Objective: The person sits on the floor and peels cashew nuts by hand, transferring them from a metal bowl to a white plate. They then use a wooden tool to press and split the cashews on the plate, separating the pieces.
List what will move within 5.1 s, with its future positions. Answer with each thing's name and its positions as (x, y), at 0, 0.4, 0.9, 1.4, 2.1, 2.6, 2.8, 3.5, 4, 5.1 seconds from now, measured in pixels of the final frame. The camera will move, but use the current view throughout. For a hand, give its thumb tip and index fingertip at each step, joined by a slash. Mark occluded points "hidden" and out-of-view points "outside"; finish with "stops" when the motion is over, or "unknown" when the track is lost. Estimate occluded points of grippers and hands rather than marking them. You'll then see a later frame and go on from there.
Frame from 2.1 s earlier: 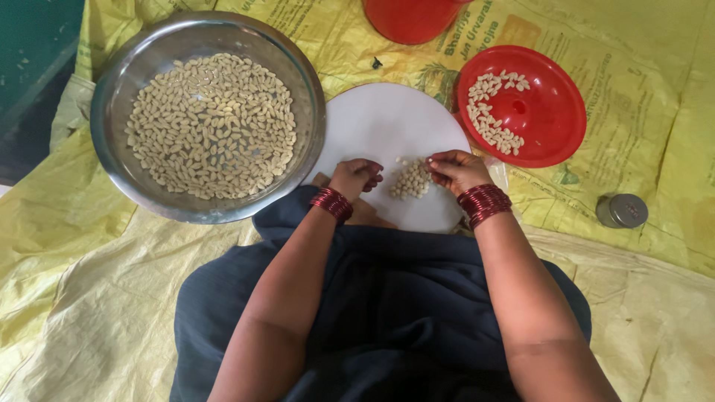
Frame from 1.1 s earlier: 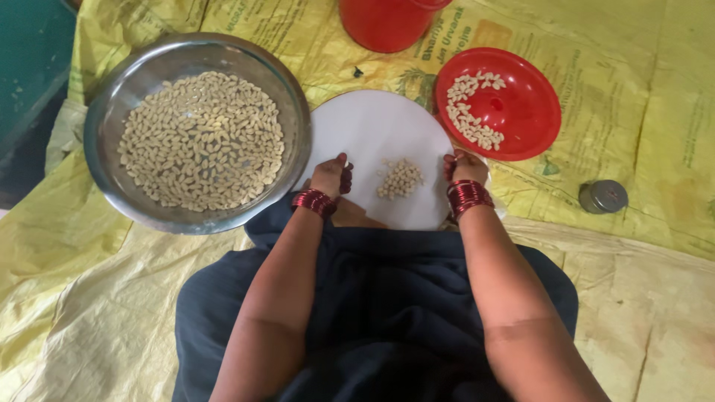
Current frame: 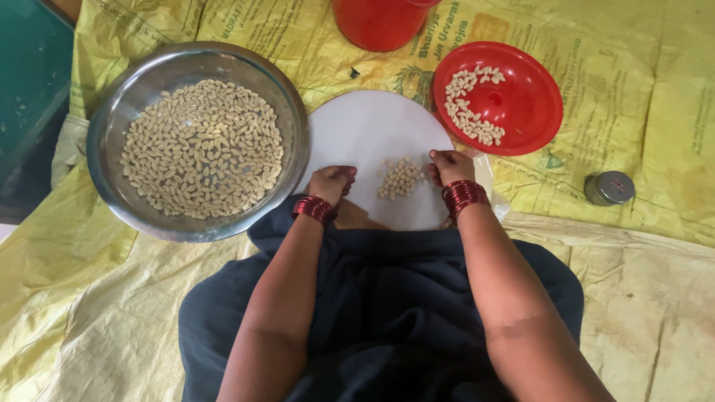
left hand: (352, 172)/(354, 172) (353, 176)/(359, 168) (352, 171)/(356, 174) (359, 171)/(363, 172) (368, 168)/(372, 159) (371, 169)/(379, 172) (378, 174)/(383, 178) (380, 174)/(382, 187) (378, 172)/(383, 176) (375, 173)/(380, 177)
right hand: (432, 154)/(433, 160) (435, 156)/(433, 154) (426, 172)/(428, 166) (370, 178)/(366, 169) (376, 168)/(377, 166) (378, 172)/(384, 165) (380, 180)/(374, 170) (381, 180)/(384, 176) (382, 177)/(380, 171) (374, 185)/(367, 166)

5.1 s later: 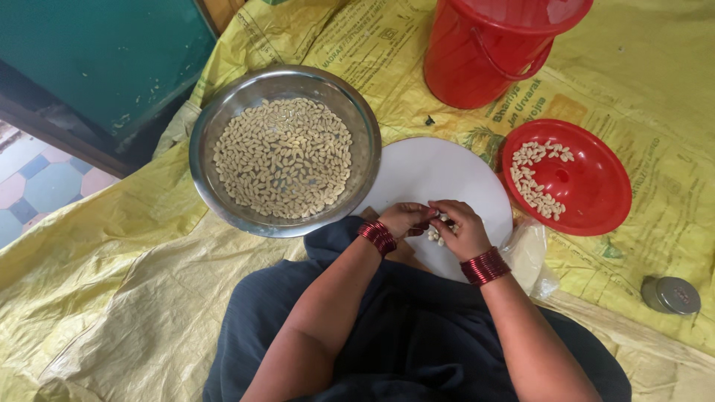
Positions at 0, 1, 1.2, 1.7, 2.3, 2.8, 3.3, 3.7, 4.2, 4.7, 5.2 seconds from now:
left hand: (432, 211)/(434, 216) (426, 213)/(429, 217) (426, 215)/(426, 221) (425, 210)/(431, 215) (423, 212)/(430, 216) (406, 202)/(412, 202) (408, 203)/(413, 203) (418, 206)/(422, 207) stops
right hand: (434, 221)/(431, 203) (432, 223)/(431, 207) (430, 225)/(429, 209) (436, 217)/(434, 206) (435, 216)/(432, 209) (482, 194)/(469, 199) (464, 207)/(473, 206) (454, 223)/(458, 213) (455, 220)/(456, 212) stops

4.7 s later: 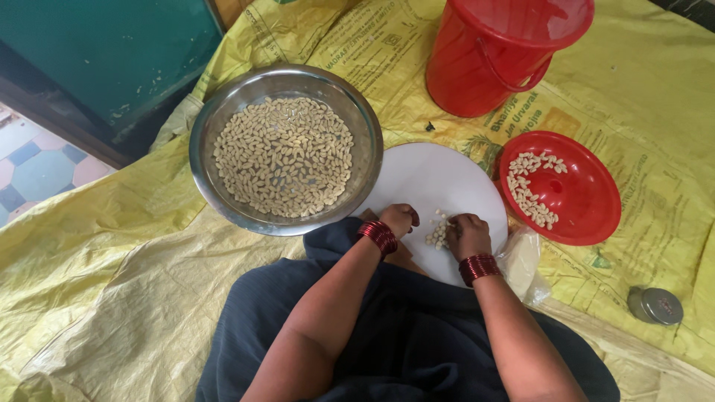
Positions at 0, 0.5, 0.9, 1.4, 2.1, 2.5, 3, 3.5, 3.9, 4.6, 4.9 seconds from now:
ridged wooden paddle: (401, 256) (401, 256) (401, 256) (401, 256) (401, 256) (401, 256) (401, 256) (404, 213) (423, 207) (428, 231) (428, 231)
pile of small pale dough balls: (439, 231) (439, 231) (439, 231) (439, 231) (439, 231) (439, 231) (439, 231) (479, 213) (476, 213) (471, 213) (476, 229)
left hand: (408, 216)/(418, 221) (409, 214)/(418, 219) (409, 215)/(420, 219) (420, 215)/(430, 220) (405, 197)/(391, 179) (405, 200)/(388, 183) (393, 204)/(391, 196) (428, 249)/(434, 233) (426, 243)/(437, 234) (424, 289)/(418, 281) (424, 308)/(413, 304)
right hand: (450, 230)/(451, 222) (451, 227)/(452, 220) (453, 227)/(454, 220) (461, 225)/(462, 220) (461, 222)/(454, 217) (461, 221)/(455, 215) (503, 203)/(504, 199) (440, 231)/(428, 208) (444, 219)/(444, 204) (472, 215)/(473, 209) (490, 238)/(490, 236)

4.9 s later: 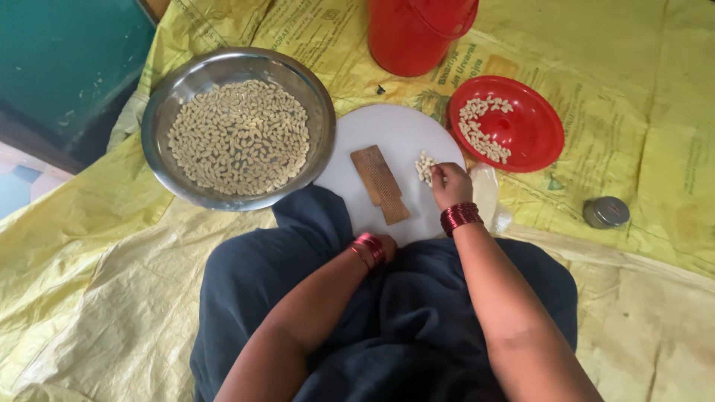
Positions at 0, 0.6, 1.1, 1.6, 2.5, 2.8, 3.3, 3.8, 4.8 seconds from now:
ridged wooden paddle: (380, 183) (380, 183) (380, 183) (380, 183) (390, 164) (402, 181) (396, 188) (392, 193) (394, 195)
small pale dough piece: hidden hidden hidden (452, 169) (410, 150) (410, 150) hidden hidden hidden
left hand: (393, 252)/(384, 251) (386, 233)/(370, 239) (421, 250)/(408, 253) (420, 241)/(408, 243) (413, 258)/(409, 251) (404, 215)/(403, 213) (408, 214)/(412, 200) (383, 189)/(381, 181) (393, 191)/(379, 166)
right hand: (434, 168)/(436, 167) (396, 215)/(396, 205) (459, 183)/(462, 179) (442, 179)/(446, 174) (388, 195)/(401, 157) (403, 220)/(422, 168) (415, 224)/(418, 182) (396, 186)/(385, 171) (411, 214)/(409, 174)

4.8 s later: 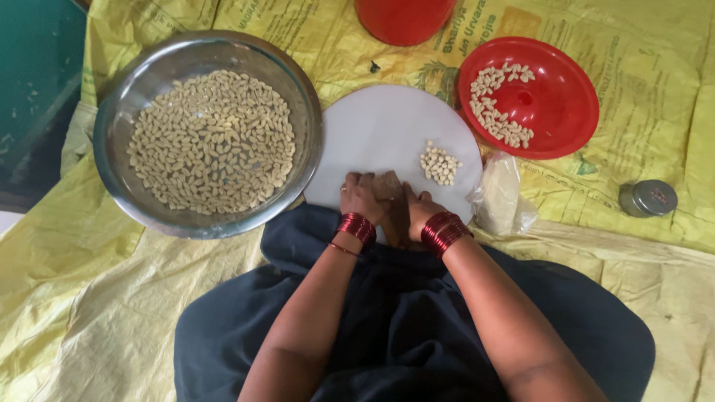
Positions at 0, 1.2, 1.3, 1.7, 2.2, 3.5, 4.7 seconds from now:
left hand: (390, 202)/(370, 173) (357, 179)/(353, 170) (362, 183)/(355, 173) (366, 184)/(362, 178) (370, 187)/(368, 182) (382, 204)/(369, 179) (367, 184)/(358, 178)
right hand: (413, 231)/(407, 179) (407, 244)/(404, 180) (406, 242)/(403, 179) (430, 181)/(447, 171) (426, 186)/(438, 179) (396, 229)/(411, 201) (406, 186)/(407, 175)

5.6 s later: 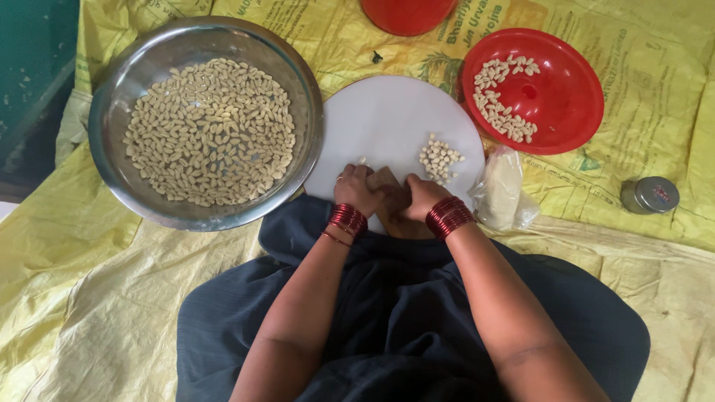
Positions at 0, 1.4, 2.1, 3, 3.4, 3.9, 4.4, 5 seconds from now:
small pale dough piece: hidden hidden hidden (415, 171) (382, 198) (380, 194) (378, 191) (361, 174)
left hand: (384, 191)/(370, 175) (359, 166)/(358, 168) (370, 184)/(365, 173) (375, 187)/(372, 178) (367, 182)/(369, 174) (389, 203)/(365, 173) (376, 186)/(364, 178) (364, 170)/(356, 176)
right hand: (395, 217)/(409, 186) (394, 223)/(409, 196) (411, 201)/(420, 191) (418, 185)/(419, 181) (387, 204)/(387, 182) (394, 227)/(408, 193) stops

